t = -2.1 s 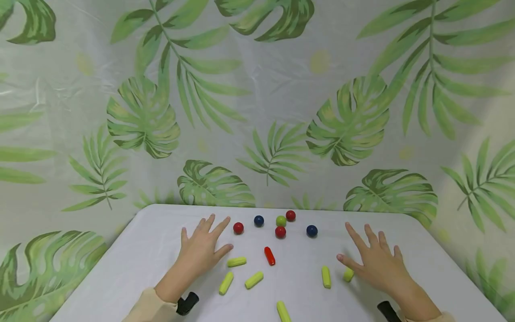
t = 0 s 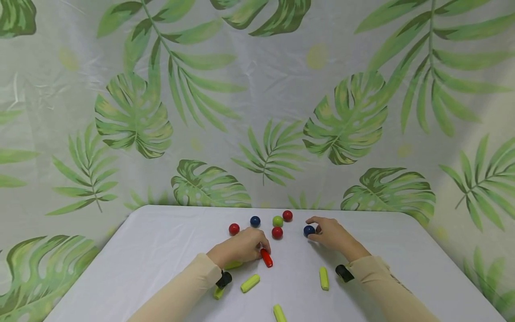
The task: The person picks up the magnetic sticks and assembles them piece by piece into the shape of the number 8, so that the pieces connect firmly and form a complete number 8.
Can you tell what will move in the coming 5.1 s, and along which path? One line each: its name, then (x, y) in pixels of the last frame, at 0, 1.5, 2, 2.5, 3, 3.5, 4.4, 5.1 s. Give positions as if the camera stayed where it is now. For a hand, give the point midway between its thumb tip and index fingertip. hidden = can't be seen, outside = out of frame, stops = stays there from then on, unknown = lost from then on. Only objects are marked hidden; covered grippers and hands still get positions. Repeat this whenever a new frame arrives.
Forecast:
red magnetic stick: (266, 258) (274, 250) (277, 248) (279, 248) stops
blue magnetic ball: (309, 232) (310, 237) (308, 243) (306, 247) (303, 250) (300, 252) stops
left hand: (268, 253) (274, 250) (277, 248) (278, 248) stops
right hand: (310, 229) (310, 236) (309, 242) (306, 247) (303, 250) (300, 251) stops

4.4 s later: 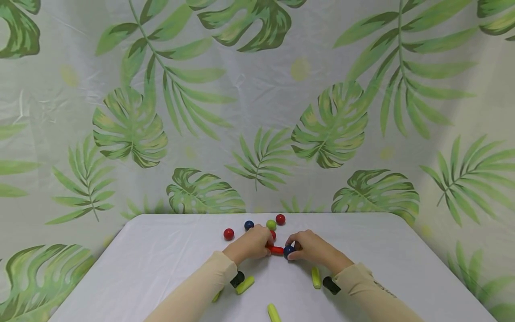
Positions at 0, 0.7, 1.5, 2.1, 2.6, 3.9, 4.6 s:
left hand: (274, 250) (274, 250) (275, 250) (275, 250) (275, 250) (260, 218) (253, 221)

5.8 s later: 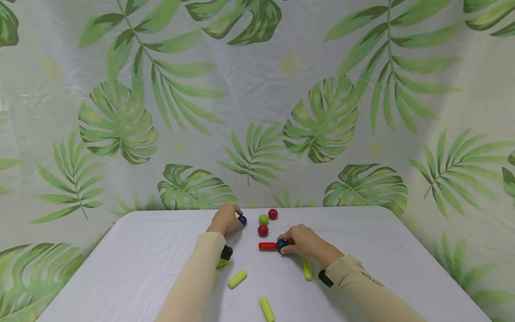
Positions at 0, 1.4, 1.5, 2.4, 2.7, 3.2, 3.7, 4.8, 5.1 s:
blue magnetic ball: (241, 221) (252, 225) (253, 227) (251, 244) stops
left hand: (247, 220) (258, 225) (259, 227) (257, 243) stops

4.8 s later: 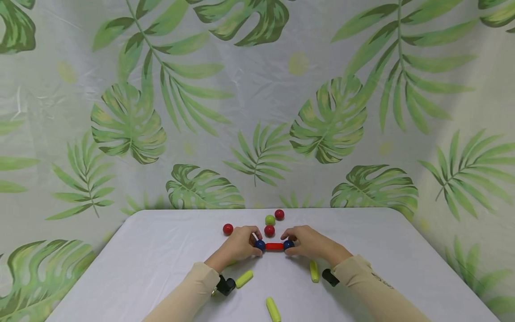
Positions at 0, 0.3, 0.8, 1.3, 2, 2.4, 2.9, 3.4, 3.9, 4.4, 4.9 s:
yellow-green magnetic stick: (244, 279) (244, 279) (244, 279) (244, 279) (244, 279) (245, 278) (245, 279) (253, 273) (258, 267) (259, 261) (260, 261)
left hand: (265, 246) (266, 246) (265, 246) (261, 242) (253, 272) (251, 277) (250, 280) (257, 275) (261, 266) (264, 261) (265, 260)
right hand: (286, 246) (283, 245) (276, 245) (272, 245) (266, 247) stops

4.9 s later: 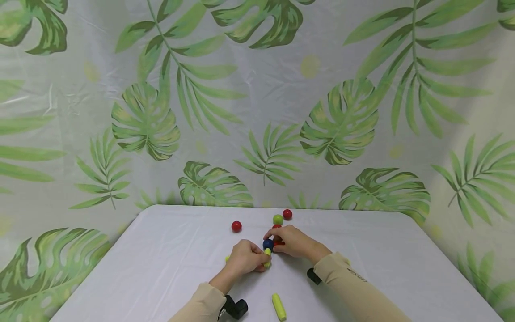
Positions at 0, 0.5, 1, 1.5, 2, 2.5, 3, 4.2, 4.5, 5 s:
left hand: (272, 258) (272, 258) (273, 258) (273, 258) (271, 255) (259, 234) (243, 220) (242, 221) (243, 223) (243, 225)

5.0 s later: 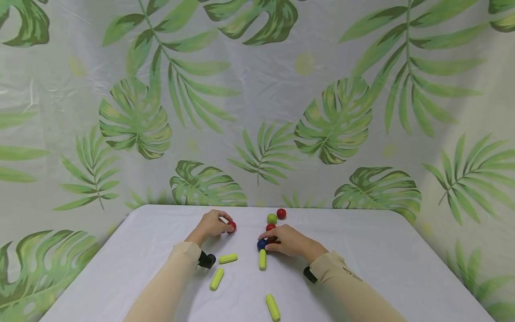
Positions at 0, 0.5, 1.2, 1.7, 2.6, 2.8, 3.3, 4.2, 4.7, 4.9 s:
red magnetic ball: (231, 227) (235, 230) (243, 241) (253, 261) (256, 274) stops
left hand: (237, 225) (241, 229) (248, 241) (257, 260) (261, 273) stops

